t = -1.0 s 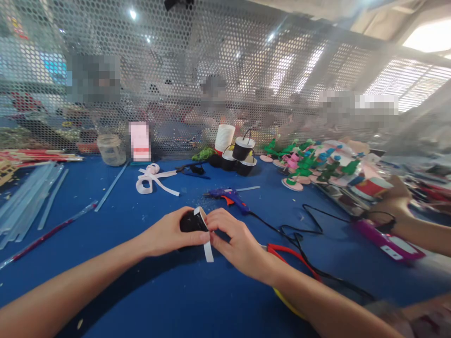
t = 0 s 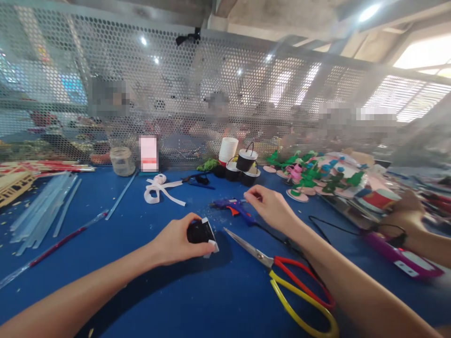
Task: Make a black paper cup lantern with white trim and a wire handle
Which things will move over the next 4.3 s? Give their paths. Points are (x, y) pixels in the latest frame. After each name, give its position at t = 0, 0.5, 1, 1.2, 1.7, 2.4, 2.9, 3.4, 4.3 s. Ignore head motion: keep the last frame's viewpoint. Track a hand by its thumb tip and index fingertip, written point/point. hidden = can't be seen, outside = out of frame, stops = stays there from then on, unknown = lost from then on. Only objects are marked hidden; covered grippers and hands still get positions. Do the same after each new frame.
black paper cup with white trim: (200, 233) (199, 230) (196, 226) (194, 224) (194, 223) (196, 225) (200, 230) (198, 227) (195, 222)
blue hot glue gun: (235, 206) (234, 200) (247, 214) (244, 220) (246, 223) (247, 221) (245, 218) (248, 221) (250, 225)
left hand: (215, 245)/(203, 227) (214, 243)/(203, 227) (210, 237)/(200, 227) (209, 235)/(200, 226) (207, 232)/(199, 226) (209, 237)/(200, 221) (210, 244)/(202, 222) (212, 241)/(202, 224) (210, 234)/(202, 225)
right hand: (246, 195)/(245, 201) (239, 210)/(237, 204) (238, 229)/(237, 233) (239, 236)/(248, 245) (242, 241)/(247, 248) (248, 238)/(244, 245) (242, 233)/(250, 242) (247, 237)/(246, 243) (248, 241)/(251, 247)

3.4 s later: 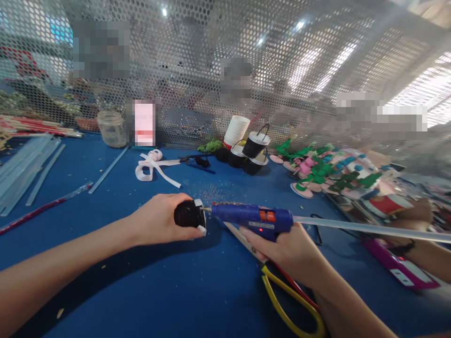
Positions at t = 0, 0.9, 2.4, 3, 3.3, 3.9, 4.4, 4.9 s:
blue hot glue gun: (254, 218) (256, 224) (257, 223) (256, 224) (255, 224) (257, 225) (258, 227) (262, 227)
left hand: (203, 231)/(194, 210) (201, 224)/(194, 211) (202, 231)/(194, 210) (198, 229)/(191, 201) (197, 229)/(191, 199) (197, 228)/(191, 200) (202, 225)/(193, 209) (200, 220)/(193, 210)

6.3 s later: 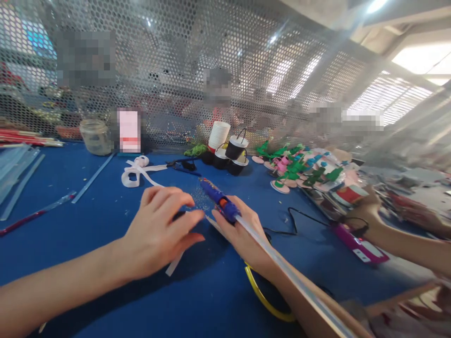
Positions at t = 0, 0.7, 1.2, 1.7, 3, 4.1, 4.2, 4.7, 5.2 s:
black paper cup with white trim: (167, 224) (155, 232) (172, 223) (176, 199) stops
blue hot glue gun: (221, 201) (213, 206) (235, 204) (245, 206) (244, 204) (246, 197) (243, 197) (237, 202) (240, 201)
left hand: (199, 229)/(200, 215) (228, 248)/(238, 232) (171, 238)/(179, 213) (179, 192)/(180, 189) (178, 197)/(176, 191) (177, 200)/(178, 193) (178, 204)/(179, 192) (177, 201)/(176, 188) (178, 202)/(177, 188)
right hand: (217, 210)/(215, 204) (214, 221)/(210, 216) (221, 217)/(221, 217) (228, 220)/(232, 232) (227, 217)/(238, 234) (233, 208)/(230, 214) (231, 208)/(229, 214) (225, 214)/(225, 223) (226, 213)/(228, 220)

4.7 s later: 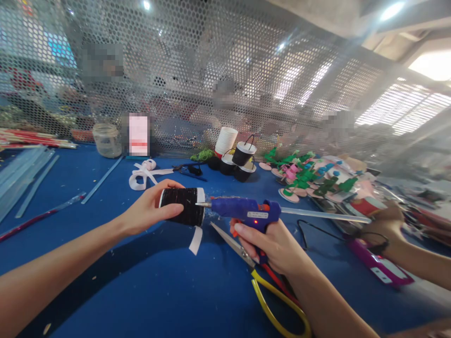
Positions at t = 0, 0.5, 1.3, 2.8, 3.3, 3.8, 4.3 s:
black paper cup with white trim: (183, 206) (184, 206) (182, 204) (183, 206) (181, 205) (180, 204) (176, 199)
left hand: (185, 206)/(184, 193) (186, 208)/(185, 193) (184, 204)/(182, 192) (185, 207)/(183, 194) (185, 205)/(183, 194) (182, 198)/(181, 193) (174, 185)/(176, 198)
right hand: (233, 223)/(233, 231) (234, 221)/(237, 228) (238, 222)/(235, 227) (238, 222)/(242, 237) (236, 224)/(238, 236) (234, 228)/(237, 240) (238, 221)/(238, 225)

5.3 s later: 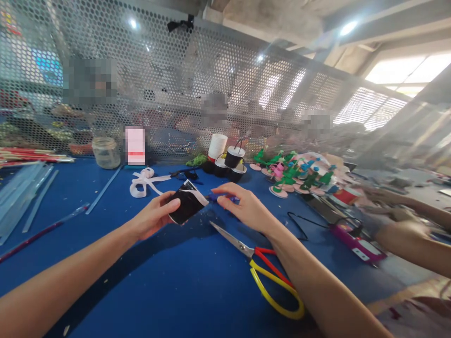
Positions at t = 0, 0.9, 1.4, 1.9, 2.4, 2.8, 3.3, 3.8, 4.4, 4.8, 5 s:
black paper cup with white trim: (187, 203) (191, 224) (188, 230) (184, 243) (186, 235) (187, 234) (192, 224) (195, 227) stops
left hand: (184, 201)/(187, 199) (192, 213)/(190, 217) (194, 210)/(184, 215) (195, 223)/(202, 219) (202, 226)/(198, 219) (201, 220)/(199, 218) (203, 242)/(197, 214) (205, 246)/(197, 218) (207, 247)/(200, 220) (208, 248)/(201, 219) (208, 241)/(201, 221)
right hand: (216, 200)/(214, 196) (205, 227)/(206, 230) (203, 237)/(205, 240) (202, 254)/(201, 255) (201, 240)/(202, 239) (202, 233)/(205, 238) (206, 223)/(205, 229) (205, 220)/(206, 229) (207, 215)/(211, 232) (207, 214)/(210, 232) (203, 218)/(212, 232)

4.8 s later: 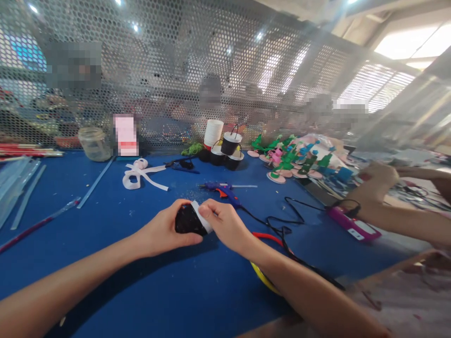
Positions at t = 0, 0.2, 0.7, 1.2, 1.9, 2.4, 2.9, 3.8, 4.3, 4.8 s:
black paper cup with white trim: (191, 220) (189, 220) (188, 221) (192, 220) (191, 215) (191, 219) (192, 217) (192, 209) (194, 217) (191, 216)
left hand: (202, 237)/(195, 208) (202, 231)/(195, 210) (199, 221)/(198, 208) (204, 226)/(199, 214) (200, 216)/(199, 210) (199, 218)/(200, 218) (197, 218)/(199, 210) (199, 230)/(194, 195) (193, 231)/(201, 198) (196, 236)/(197, 198)
right hand: (199, 203)/(204, 221) (196, 207)/(205, 221) (199, 203)/(205, 216) (199, 201)/(206, 215) (208, 190)/(202, 207) (200, 197)/(203, 210) (199, 198)/(206, 209) (204, 207)/(205, 193) (203, 200)/(202, 201) (201, 199)/(200, 194)

